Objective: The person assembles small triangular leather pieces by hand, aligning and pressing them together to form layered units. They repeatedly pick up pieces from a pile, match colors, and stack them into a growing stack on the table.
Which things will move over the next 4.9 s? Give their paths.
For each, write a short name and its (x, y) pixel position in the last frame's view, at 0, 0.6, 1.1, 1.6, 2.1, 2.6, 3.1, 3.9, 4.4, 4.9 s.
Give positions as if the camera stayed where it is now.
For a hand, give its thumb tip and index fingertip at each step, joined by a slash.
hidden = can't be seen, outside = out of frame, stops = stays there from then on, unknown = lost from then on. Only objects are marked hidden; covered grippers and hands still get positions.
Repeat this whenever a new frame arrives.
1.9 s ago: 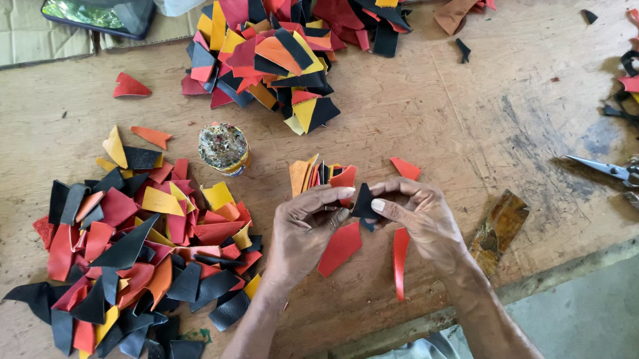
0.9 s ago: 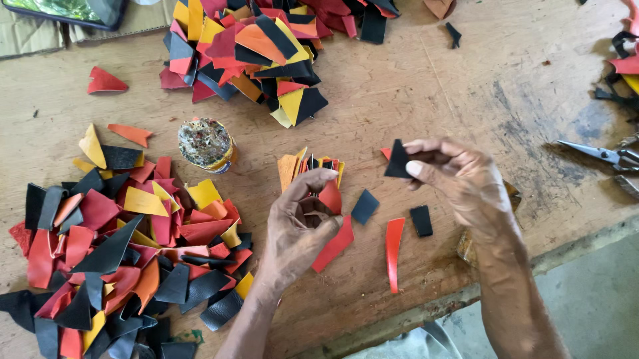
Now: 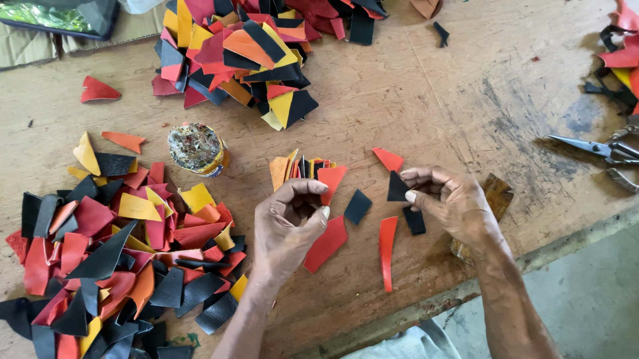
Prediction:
black triangular leather piece: (397, 188) (390, 190) (385, 190) stops
red tapered leather piece: (332, 182) (347, 190) (344, 189) (348, 188) (345, 189) (343, 189) (350, 188) (349, 192) (360, 201) (362, 199)
red triangular leather piece: (388, 160) (388, 160) (388, 160) (388, 160) (388, 160) (388, 160) (388, 160) (392, 178) (402, 181) (399, 179)
left hand: (326, 211)/(322, 193) (348, 221)/(341, 201) (343, 220)/(337, 197) (343, 223)/(345, 198) (339, 220)/(338, 198) (336, 223)/(336, 196) (339, 220)/(339, 194) (339, 226)/(346, 195) (353, 225)/(352, 208) (359, 223)/(353, 209)
right hand: (408, 196)/(403, 176) (400, 198)/(401, 171) (391, 202)/(393, 173) (392, 201)/(401, 170) (392, 203)/(395, 170) (393, 199)/(384, 176) (423, 169)/(420, 157) (407, 183)/(402, 171) (407, 191)/(405, 175) (403, 188)/(405, 174)

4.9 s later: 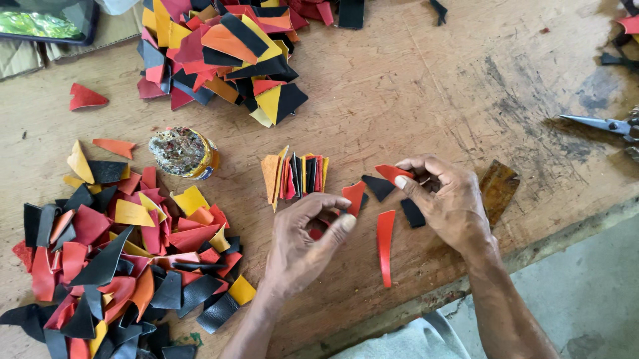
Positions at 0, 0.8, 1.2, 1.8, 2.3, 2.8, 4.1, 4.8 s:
black triangular leather piece: (377, 186) (377, 186) (378, 199) (341, 217) (338, 220) (302, 223) (320, 205) (322, 203)
red tapered leather piece: (353, 196) (342, 203) (332, 211) stops
red triangular leather piece: (392, 174) (396, 182) (401, 190) (359, 208) (353, 209) (362, 219) (348, 208) (346, 205)
left hand: (351, 223)/(344, 208) (344, 222)/(337, 213) (346, 219)/(333, 193) (335, 217)/(336, 192) (337, 215)/(339, 195) (304, 190)/(311, 197) (323, 203)/(313, 190) (324, 202)/(313, 191)
right hand: (398, 182)/(400, 167) (390, 196)/(391, 171) (389, 202)/(391, 197) (367, 208)/(366, 181) (362, 208)/(362, 186) (369, 216)/(365, 197) (366, 204)/(365, 194) (361, 203)/(360, 193)

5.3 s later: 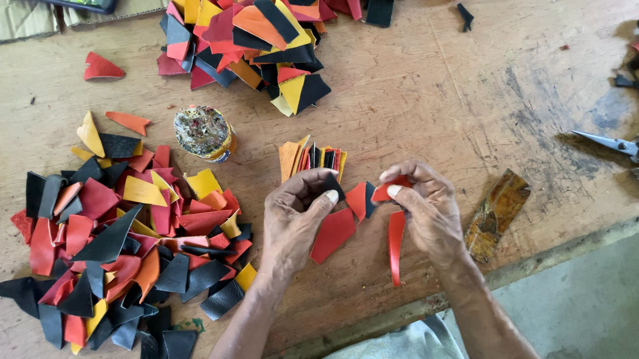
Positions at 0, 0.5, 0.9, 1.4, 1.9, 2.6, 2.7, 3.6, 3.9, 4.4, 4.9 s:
black triangular leather piece: (332, 186) (342, 196) (346, 194) (345, 191) (346, 193) (345, 193) (346, 193) (344, 191) (344, 192) (345, 213) (347, 201)
red triangular leather piece: (388, 189) (373, 195) (369, 196) (366, 196) (367, 195) (365, 195) (365, 194) (364, 195) (363, 195) (358, 199) (368, 192)
left hand: (333, 196)/(332, 176) (347, 215)/(343, 188) (345, 203)/(338, 190) (346, 203)/(342, 174) (349, 207)/(345, 177) (349, 205)/(348, 179) (348, 205)/(346, 179) (348, 204)/(344, 177) (347, 202)/(344, 177) (346, 199)/(346, 190) (339, 192)/(347, 180)
right hand: (392, 188)/(389, 178) (380, 205)/(379, 176) (377, 197)/(379, 180) (373, 197)/(374, 178) (374, 193)/(376, 175) (370, 191)/(371, 175) (370, 192)/(371, 176) (370, 191)/(369, 175) (368, 191)/(368, 173) (363, 202)/(362, 179) (380, 190)/(381, 180)

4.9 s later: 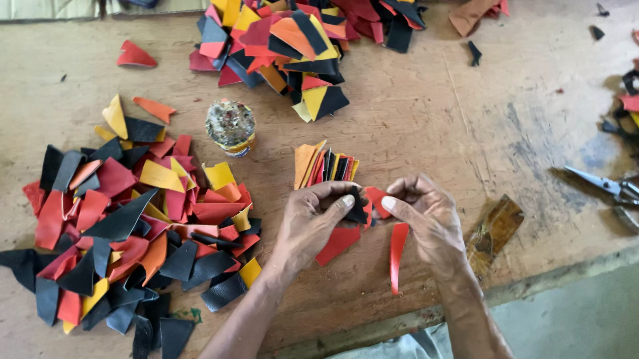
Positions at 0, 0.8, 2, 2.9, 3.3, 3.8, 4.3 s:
black triangular leather piece: (356, 207) (348, 202) (351, 200) (350, 210) (349, 211) (377, 216) (382, 217)
red triangular leather piece: (377, 201) (364, 201) (366, 204) (367, 207) (365, 204) stops
left hand: (350, 199)/(358, 188) (345, 197)/(352, 184) (352, 206)/(356, 187) (350, 196)/(357, 188) (347, 194)/(353, 187) (360, 218)/(360, 217) (370, 222)/(370, 204)
right hand: (389, 200)/(391, 191) (407, 185)/(381, 195) (388, 202)/(380, 197) (387, 202)/(380, 199) (379, 217)/(377, 194) (386, 199)/(386, 187) (385, 199)/(381, 187)

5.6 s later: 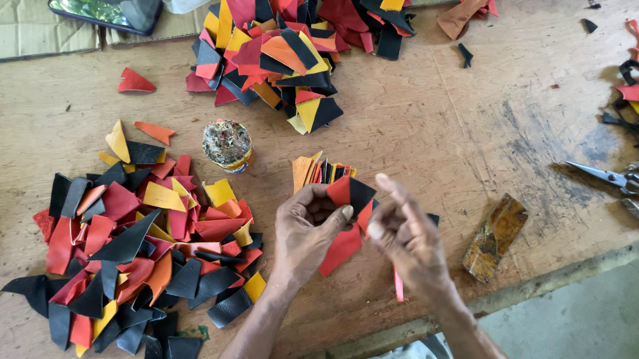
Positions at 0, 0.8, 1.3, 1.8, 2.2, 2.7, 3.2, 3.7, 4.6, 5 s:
black triangular leather piece: (360, 194) (369, 211) (370, 211) (373, 226) (375, 230) (378, 228) (380, 247) (377, 253) stops
red triangular leather piece: (339, 190) (352, 207) (354, 208) (467, 171) (417, 192) (412, 194) (412, 194) (391, 217) (354, 214) (356, 215)
black rectangular leather piece: (432, 219) (432, 219) (432, 219) (432, 219) (432, 219) (432, 219) (429, 218) (420, 227) (378, 218) (378, 216)
left hand: (349, 210)/(344, 196) (355, 210)/(359, 205) (367, 226)/(362, 207) (367, 236)/(372, 218) (367, 233)/(371, 213) (371, 234)/(370, 218) (368, 253)/(370, 242) (378, 240)/(371, 203) (356, 224)/(356, 205) (358, 226)/(357, 206)
right hand: (372, 229)/(384, 183) (376, 213)/(375, 190) (371, 216)/(370, 203) (491, 172)/(492, 160) (432, 194)/(430, 184) (440, 191)/(435, 179) (424, 222)/(431, 201) (407, 223)/(405, 219) (382, 221)/(384, 205) (384, 217)/(385, 205)

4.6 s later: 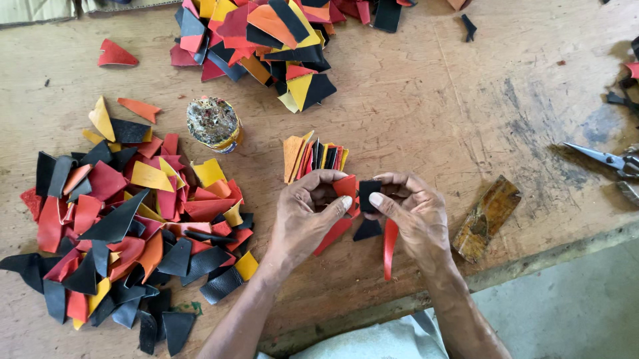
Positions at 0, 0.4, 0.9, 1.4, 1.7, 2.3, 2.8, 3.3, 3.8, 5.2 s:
black rectangular leather piece: (369, 195) (369, 193) (367, 192) (398, 184) (368, 196) (366, 193) (367, 193) (367, 206) (367, 210) (363, 189)
left hand: (348, 201)/(348, 182) (350, 203)/(350, 182) (349, 201)/(349, 180) (348, 201)/(349, 182) (350, 203)/(352, 181) (349, 202)/(351, 180) (347, 203)/(350, 182) (352, 205)/(356, 195) (353, 206)/(353, 201) (346, 196)/(347, 172)
right hand: (376, 198)/(378, 181) (377, 193)/(379, 181) (374, 192)/(377, 180) (391, 187)/(393, 169) (377, 197)/(376, 182) (376, 194)/(377, 179) (375, 194)/(376, 180) (369, 198)/(365, 194) (365, 201)/(365, 203) (369, 201)/(363, 196)

